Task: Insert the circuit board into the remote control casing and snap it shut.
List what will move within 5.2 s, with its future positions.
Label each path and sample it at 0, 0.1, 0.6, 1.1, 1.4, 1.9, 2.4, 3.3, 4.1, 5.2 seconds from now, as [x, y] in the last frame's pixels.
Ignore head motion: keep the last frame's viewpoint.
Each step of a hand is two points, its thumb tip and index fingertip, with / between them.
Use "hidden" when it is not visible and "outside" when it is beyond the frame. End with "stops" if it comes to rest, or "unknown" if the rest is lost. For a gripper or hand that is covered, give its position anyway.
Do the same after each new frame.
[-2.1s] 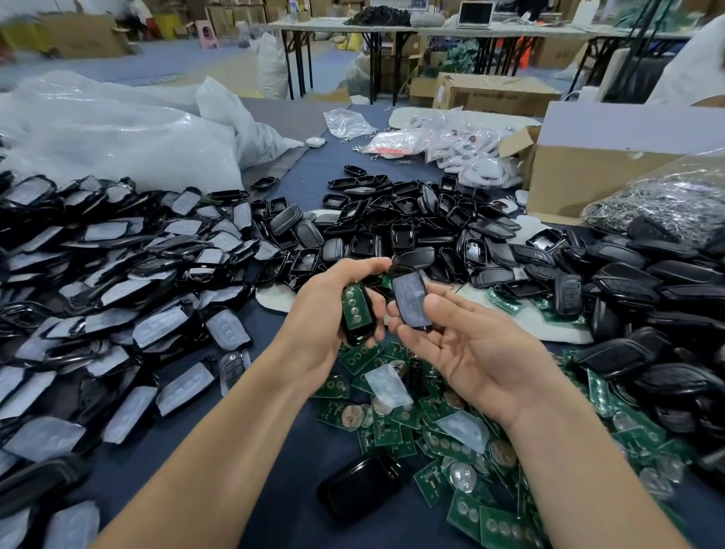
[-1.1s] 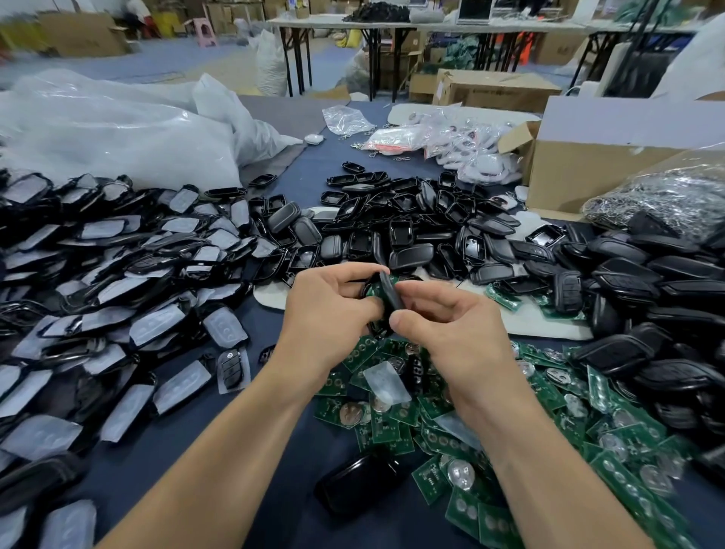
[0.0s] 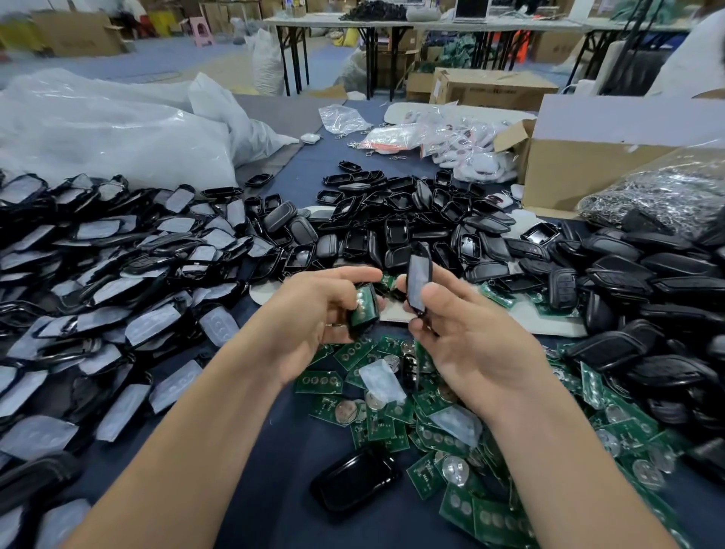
black remote casing half with circuit board: [362, 309] [345, 312] [363, 311] [355, 294] [348, 292] [350, 297] [376, 304] [388, 303] [403, 308] [393, 319]
black remote cover with button pad: [418, 284] [414, 287] [430, 290] [404, 316] [403, 317] [397, 310] [391, 303] [395, 303] [406, 306] [396, 317]
left hand: [353, 308]/[384, 281] [347, 306]/[388, 292] [379, 284]/[389, 304] [382, 298]/[384, 292] [376, 298]/[380, 294] [357, 261]/[376, 277] [372, 287]/[379, 267] [391, 326]/[391, 277] [391, 307]/[395, 281] [381, 289]/[387, 286]
right hand: [421, 295]/[411, 264] [417, 302]/[403, 268] [415, 316]/[424, 276] [399, 308]/[397, 296] [415, 294]/[392, 304] [400, 315]/[378, 306] [386, 317]/[387, 295] [383, 329]/[393, 292] [390, 324]/[396, 264] [389, 311]/[391, 288]

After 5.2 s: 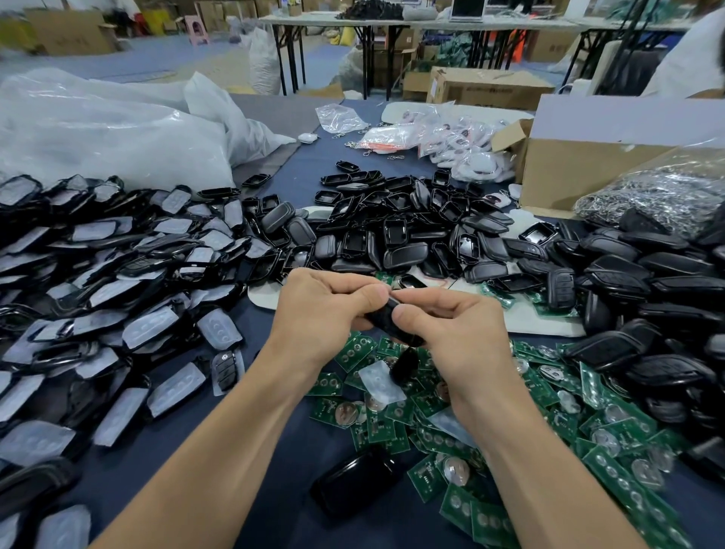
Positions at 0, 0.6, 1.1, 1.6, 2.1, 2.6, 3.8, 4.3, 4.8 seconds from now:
black remote casing half with circuit board: [392, 320] [399, 292] [385, 298] [402, 296] hidden hidden hidden hidden hidden
black remote cover with button pad: [395, 318] [401, 289] [389, 297] [403, 295] hidden hidden hidden hidden hidden
black remote casing half: hidden hidden hidden hidden [417, 292] [407, 290] [376, 290] [390, 299] [387, 299]
green circuit board: hidden hidden hidden hidden hidden hidden [450, 295] [432, 294] [429, 296]
left hand: [380, 290]/[386, 287] [403, 280]/[418, 270] [380, 269]/[405, 278] [306, 238]/[358, 255] [308, 245]/[337, 255] [390, 316]/[412, 250] [366, 283]/[372, 267] [382, 301]/[383, 280] [379, 300]/[381, 280]
right hand: [388, 312]/[390, 289] [402, 298]/[403, 282] [383, 312]/[380, 294] [410, 303]/[403, 294] [409, 308]/[412, 262] [405, 289]/[392, 283] [435, 312]/[440, 296] [425, 317]/[433, 279] [435, 282]/[426, 284]

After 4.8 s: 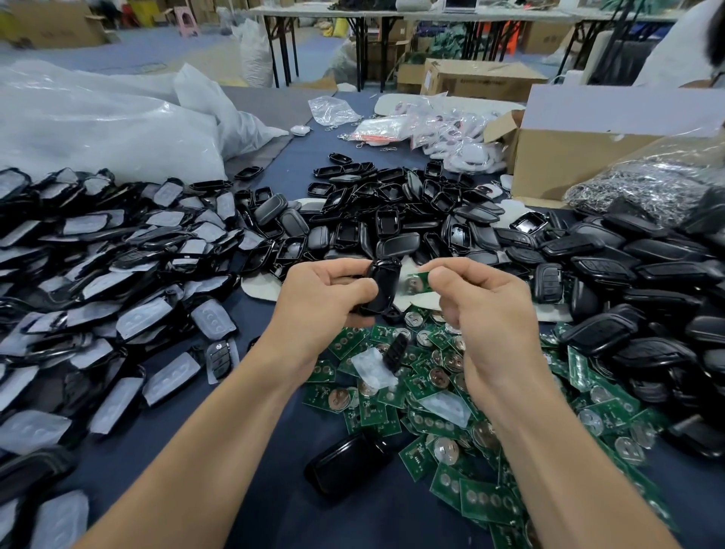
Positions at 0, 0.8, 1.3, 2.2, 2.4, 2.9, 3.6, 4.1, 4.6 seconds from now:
black remote casing half: [379, 288] [399, 285] [400, 287] [400, 293] [404, 293] [404, 291] [392, 288] [401, 283] [400, 281]
green circuit board: [420, 283] [403, 294] [408, 289] [401, 301] [406, 298] [405, 296] [392, 292] [405, 285] [406, 281]
left hand: [372, 289]/[374, 269] [386, 291]/[394, 274] [390, 291]/[397, 278] [401, 284]/[406, 278] [402, 282]/[407, 277] [399, 281]/[411, 257] [389, 273]/[393, 255] [388, 296]/[407, 245] [401, 290]/[394, 264]
right hand: [426, 270]/[416, 271] [402, 282]/[420, 257] [407, 285]/[419, 286] [396, 288]/[407, 297] [401, 290]/[417, 298] [400, 288]/[412, 292] [395, 295]/[405, 296] [410, 304]/[420, 283] [416, 286]/[421, 271]

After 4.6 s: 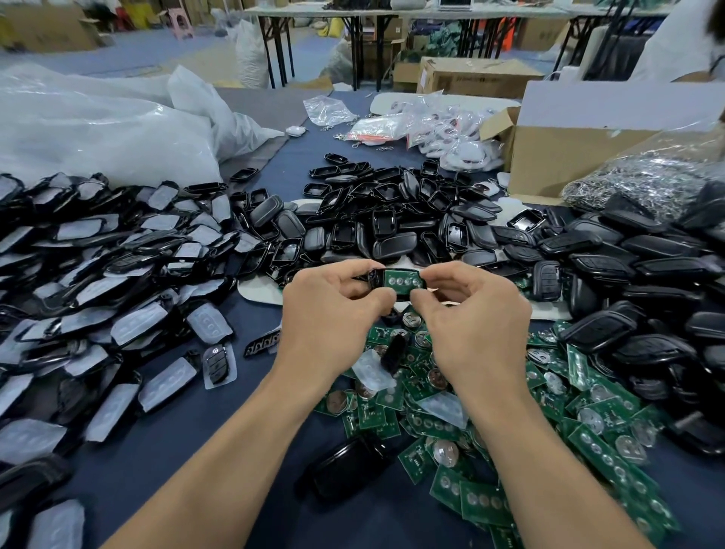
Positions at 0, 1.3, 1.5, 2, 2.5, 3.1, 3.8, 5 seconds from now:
black remote casing half: [397, 282] [387, 275] [385, 276] [385, 274] [392, 276] [396, 281] [389, 284] [227, 244]
green circuit board: [402, 282] [394, 278] [393, 277] [392, 275] [401, 278] [400, 283] [391, 289] [237, 252]
left hand: [397, 290]/[389, 265] [385, 280]/[373, 255] [384, 281]/[375, 256] [380, 278]/[371, 256] [364, 269]/[372, 259] [373, 274]/[384, 267] [381, 287]/[395, 273] [228, 238]/[230, 234]
right hand: [413, 287]/[417, 271] [412, 283]/[418, 270] [402, 294]/[406, 263] [400, 288]/[411, 286] [409, 280]/[418, 275] [411, 276]/[417, 279] [397, 285]/[391, 266] [281, 300]/[293, 304]

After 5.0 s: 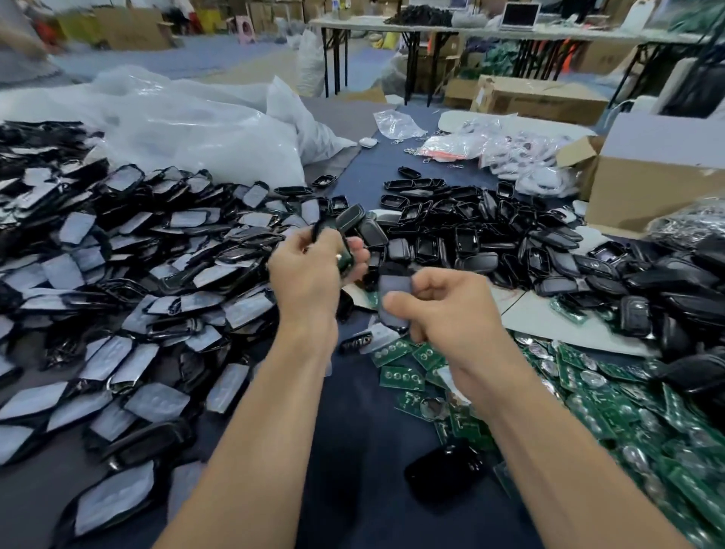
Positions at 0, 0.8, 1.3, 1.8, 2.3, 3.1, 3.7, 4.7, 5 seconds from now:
black remote casing half: [333, 248] [441, 296] [435, 284] [418, 283] [420, 282] [448, 292] [453, 303] [470, 303] [475, 316]
green circuit board: [341, 256] [442, 297] [436, 283] [417, 280] [422, 281] [448, 287] [453, 300] hidden hidden
black remote cover with button pad: [394, 297] [486, 303] [461, 304] [479, 302] [472, 306] [473, 291] [477, 296] [475, 303] [478, 315]
left hand: [333, 242]/[338, 239] [463, 323]/[464, 309] [439, 290]/[459, 273] [450, 303]/[458, 279] [458, 298]/[457, 289] [446, 295]/[461, 254] [445, 299]/[463, 270] [466, 310]/[477, 278] [464, 300]/[478, 287]
right hand: [382, 305]/[401, 311] [471, 311]/[466, 308] [463, 316]/[462, 307] [472, 315]/[484, 294] [456, 320]/[460, 286] [462, 317]/[475, 288] [462, 317]/[480, 286] [460, 326]/[476, 287] [457, 326]/[460, 287]

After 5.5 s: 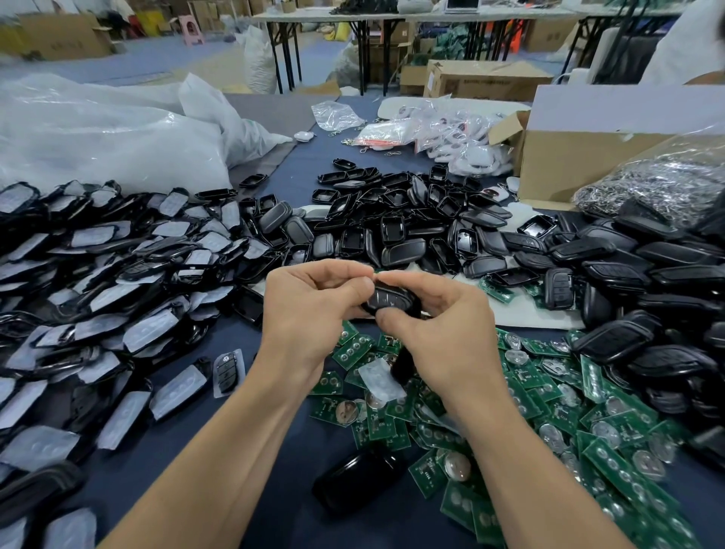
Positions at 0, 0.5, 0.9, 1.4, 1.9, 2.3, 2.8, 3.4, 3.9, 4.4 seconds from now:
black remote casing half: [391, 301] [394, 295] [397, 301] [384, 287] [369, 295] [667, 181] hidden hidden hidden hidden
black remote cover with button pad: [391, 299] [395, 290] [398, 299] [386, 284] [375, 293] [668, 178] hidden hidden hidden hidden
black remote casing half: hidden hidden hidden hidden hidden [369, 297] [364, 296] [318, 267] [335, 279] [368, 300]
green circuit board: hidden hidden hidden hidden hidden hidden hidden hidden [380, 298] [391, 280]
left hand: [371, 283]/[377, 273] [389, 288]/[392, 268] [387, 295]/[395, 272] [388, 268]/[400, 266] [363, 257]/[388, 284] [329, 247]/[362, 257] [340, 262]/[359, 260] [338, 264]/[314, 241] [327, 266]/[342, 244] [358, 282]/[382, 261]
right hand: [380, 314]/[376, 274] [391, 298]/[389, 275] [390, 306]/[386, 286] [383, 300]/[382, 286] [375, 314]/[372, 297] [538, 225]/[509, 214] [374, 311]/[358, 290] [373, 312]/[362, 285] [368, 310]/[380, 305] [403, 278]/[388, 281]

